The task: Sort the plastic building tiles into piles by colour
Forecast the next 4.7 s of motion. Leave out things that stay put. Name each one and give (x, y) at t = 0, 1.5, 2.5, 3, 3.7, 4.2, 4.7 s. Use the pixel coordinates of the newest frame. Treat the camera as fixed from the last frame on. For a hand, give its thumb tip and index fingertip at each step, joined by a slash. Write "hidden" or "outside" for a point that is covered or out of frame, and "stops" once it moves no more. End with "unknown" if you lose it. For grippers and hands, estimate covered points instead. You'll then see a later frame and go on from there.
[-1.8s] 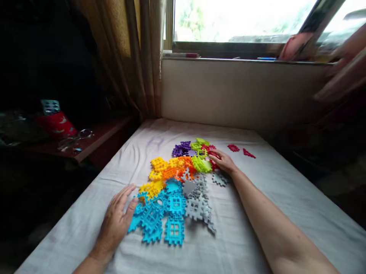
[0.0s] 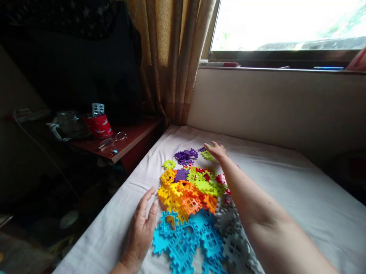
heap of multicoloured plastic tiles: (192, 209) (196, 210) (181, 213) (187, 216) (198, 213) (193, 210) (191, 207)
left hand: (154, 203)/(153, 190) (187, 256)/(186, 214) (153, 203)/(150, 186) (159, 207)/(152, 186) (191, 273)/(195, 224) (169, 220)/(166, 197) (173, 189)/(162, 172)
right hand: (204, 143)/(211, 141) (233, 261)/(229, 216) (169, 157)/(177, 153) (174, 186)/(170, 179) (217, 268)/(218, 217) (271, 268)/(262, 238) (238, 201)/(249, 195)

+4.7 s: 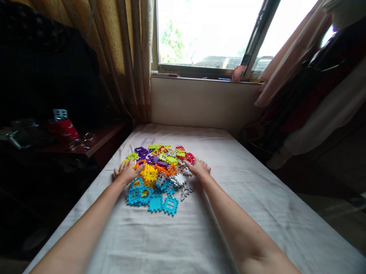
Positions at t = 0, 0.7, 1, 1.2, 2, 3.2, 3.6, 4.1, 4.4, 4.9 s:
heap of multicoloured plastic tiles: (159, 175) (159, 180) (160, 179) (160, 170) (158, 174) (158, 178) (157, 179) (155, 178) (157, 165) (158, 171)
left hand: (144, 165)/(134, 158) (144, 190)/(142, 169) (147, 215)/(145, 181) (155, 194)/(150, 171) (143, 227)/(148, 189) (161, 147)/(158, 148) (163, 145)/(162, 145) (136, 214)/(138, 182) (155, 192)/(154, 177) (141, 161)/(134, 158)
right hand: (185, 161)/(193, 158) (176, 190)/(178, 166) (177, 212)/(176, 177) (165, 193)/(169, 169) (185, 179)/(189, 168) (165, 144)/(167, 145) (155, 149)/(155, 146) (177, 215)/(174, 180) (171, 179)/(173, 161) (182, 163)/(188, 159)

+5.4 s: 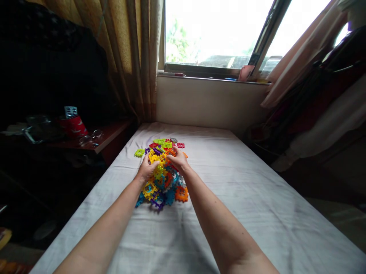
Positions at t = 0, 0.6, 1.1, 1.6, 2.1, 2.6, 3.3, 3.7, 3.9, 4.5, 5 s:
yellow window tile: hidden (202, 259) (202, 259) (202, 259) (198, 242) (197, 224) (178, 176) (178, 176) hidden hidden hidden
purple frame tile: (157, 203) (157, 203) (157, 203) (157, 203) (157, 203) (157, 203) (167, 216) (171, 203) (175, 174) (184, 174) (184, 174)
left hand: (160, 160)/(153, 151) (147, 214)/(144, 181) (158, 196)/(155, 177) (160, 196)/(154, 177) (158, 194)/(154, 178) (158, 195)/(153, 178) (152, 188)/(152, 180) (153, 190)/(150, 177) (158, 194)/(153, 178) (153, 192)/(154, 186) (146, 192)/(148, 179)

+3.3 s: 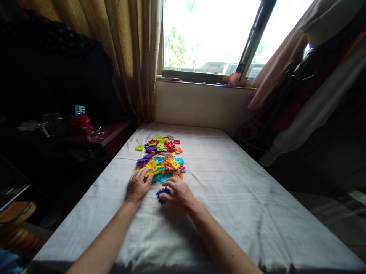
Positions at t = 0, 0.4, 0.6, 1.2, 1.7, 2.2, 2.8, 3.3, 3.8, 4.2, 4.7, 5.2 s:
purple frame tile: (164, 196) (167, 185) (171, 163) (179, 162) (179, 162) (179, 162) (179, 162) hidden hidden hidden hidden hidden
orange plastic tile: hidden hidden hidden hidden hidden (168, 164) (168, 164) (168, 164) (165, 164) (183, 164) (192, 162) (188, 157)
left hand: (151, 174)/(151, 168) (152, 176)/(149, 165) (157, 179)/(152, 167) (152, 177)/(153, 173) (147, 177)/(148, 166) (154, 178)/(152, 169) (152, 176)/(149, 168) (150, 175)/(151, 170) (147, 173)/(148, 170) stops
right hand: (161, 193)/(161, 184) (162, 189)/(161, 179) (177, 163)/(178, 158) (175, 179)/(176, 167) (178, 177)/(178, 167) (181, 174)/(183, 166) (177, 177)/(177, 167) (186, 169)/(185, 166) (165, 170)/(166, 162) (183, 167)/(187, 162) (194, 167)/(193, 163) (190, 157)/(186, 157)

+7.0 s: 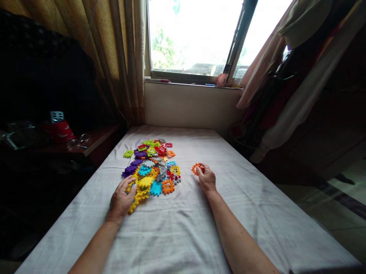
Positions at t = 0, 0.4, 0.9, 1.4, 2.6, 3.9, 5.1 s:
orange window tile: (168, 186) (168, 186) (168, 187) (199, 169) (204, 173) (204, 173) hidden
orange plastic tile: (154, 172) (154, 172) (154, 172) (154, 172) (153, 176) (202, 169) hidden
orange plastic tile: hidden hidden hidden hidden hidden (156, 159) (173, 156)
left hand: (134, 185)/(135, 181) (134, 185)/(135, 181) (136, 186)/(137, 181) (137, 186)/(137, 181) (134, 186)/(135, 178) (139, 186)/(139, 179) (168, 171)/(164, 164)
right hand: (196, 167)/(197, 165) (204, 169)/(204, 166) (164, 193)/(168, 180) (196, 172)/(200, 166) (158, 175)/(158, 175) (158, 164)/(158, 166) (176, 158)/(174, 159)

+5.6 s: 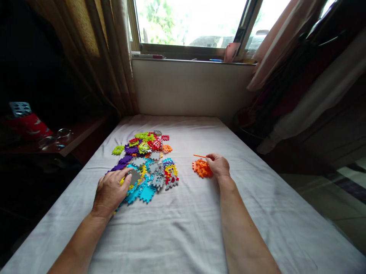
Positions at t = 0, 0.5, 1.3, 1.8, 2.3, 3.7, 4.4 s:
heap of multicoloured plastic tiles: (144, 164) (139, 170) (144, 167) (144, 167) (146, 171) (140, 169) (140, 169)
orange plastic tile: (201, 156) (196, 161) (208, 165) (208, 165) (208, 165) hidden hidden
orange frame tile: (166, 149) (166, 149) (166, 149) (166, 149) hidden (192, 152) (209, 164)
left hand: (129, 175)/(131, 169) (108, 176)/(109, 172) (149, 160)/(149, 157) (156, 156)/(153, 153) (157, 165)/(155, 166) (184, 170)/(182, 156) (172, 168)/(170, 163)
right hand: (208, 158)/(206, 158) (193, 165)/(192, 163) (180, 164)/(176, 164) (180, 163)/(176, 164) (180, 163)/(176, 163) (195, 152)/(194, 151) (219, 155)/(219, 155)

